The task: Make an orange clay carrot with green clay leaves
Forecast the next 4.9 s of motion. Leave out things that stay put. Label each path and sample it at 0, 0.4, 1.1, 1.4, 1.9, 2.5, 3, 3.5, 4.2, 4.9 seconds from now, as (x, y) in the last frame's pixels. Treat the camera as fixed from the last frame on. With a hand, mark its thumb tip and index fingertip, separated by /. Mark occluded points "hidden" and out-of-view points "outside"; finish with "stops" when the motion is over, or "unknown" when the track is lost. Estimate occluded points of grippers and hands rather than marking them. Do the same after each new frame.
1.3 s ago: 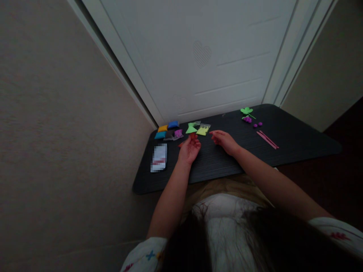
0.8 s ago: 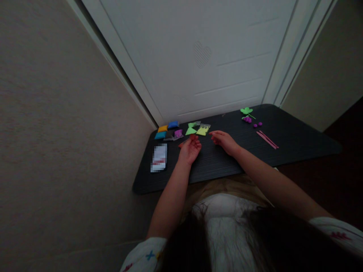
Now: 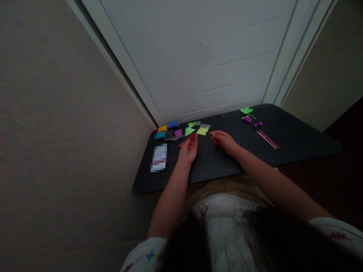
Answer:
green clay leaf piece: (189, 131) (189, 132) (198, 134) (206, 137) (207, 138) stops
left hand: (190, 137)/(190, 135) (190, 138)/(190, 135) (195, 139)/(196, 136) (201, 141)/(201, 140) (203, 141)/(203, 139) (205, 142)/(205, 141) stops

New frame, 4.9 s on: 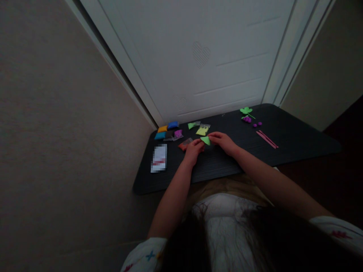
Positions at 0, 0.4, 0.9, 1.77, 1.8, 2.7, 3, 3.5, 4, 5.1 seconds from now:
green clay leaf piece: (206, 140) (206, 140) (206, 139) (205, 138) (205, 138) (204, 139) (205, 139) (205, 139) (205, 140) (191, 131)
left hand: (205, 143)/(205, 140) (206, 143)/(206, 141) (205, 142)/(205, 141) (204, 141)/(204, 140) (204, 141)/(204, 140) (203, 141)/(203, 140) (203, 141)/(204, 140) (202, 141)/(204, 141) (202, 141)/(204, 141) (191, 136)/(194, 137)

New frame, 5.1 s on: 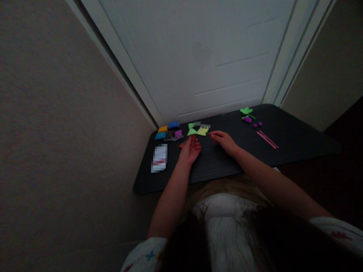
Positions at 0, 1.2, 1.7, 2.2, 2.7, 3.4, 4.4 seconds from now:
green clay leaf piece: (192, 131) (192, 131) (193, 132) (193, 134) (199, 134) (206, 136) (200, 136)
left hand: (191, 136)/(195, 137) (192, 137)/(194, 136) (193, 137)/(195, 137) (193, 138)/(195, 137) (199, 139)/(199, 137) (206, 142)/(207, 138) (202, 141)/(202, 138)
right hand: (212, 136)/(209, 135) (211, 137)/(208, 136) (211, 137)/(209, 136) (211, 137)/(208, 136) (206, 144)/(204, 144) (205, 150)/(205, 148) (205, 144)/(205, 138)

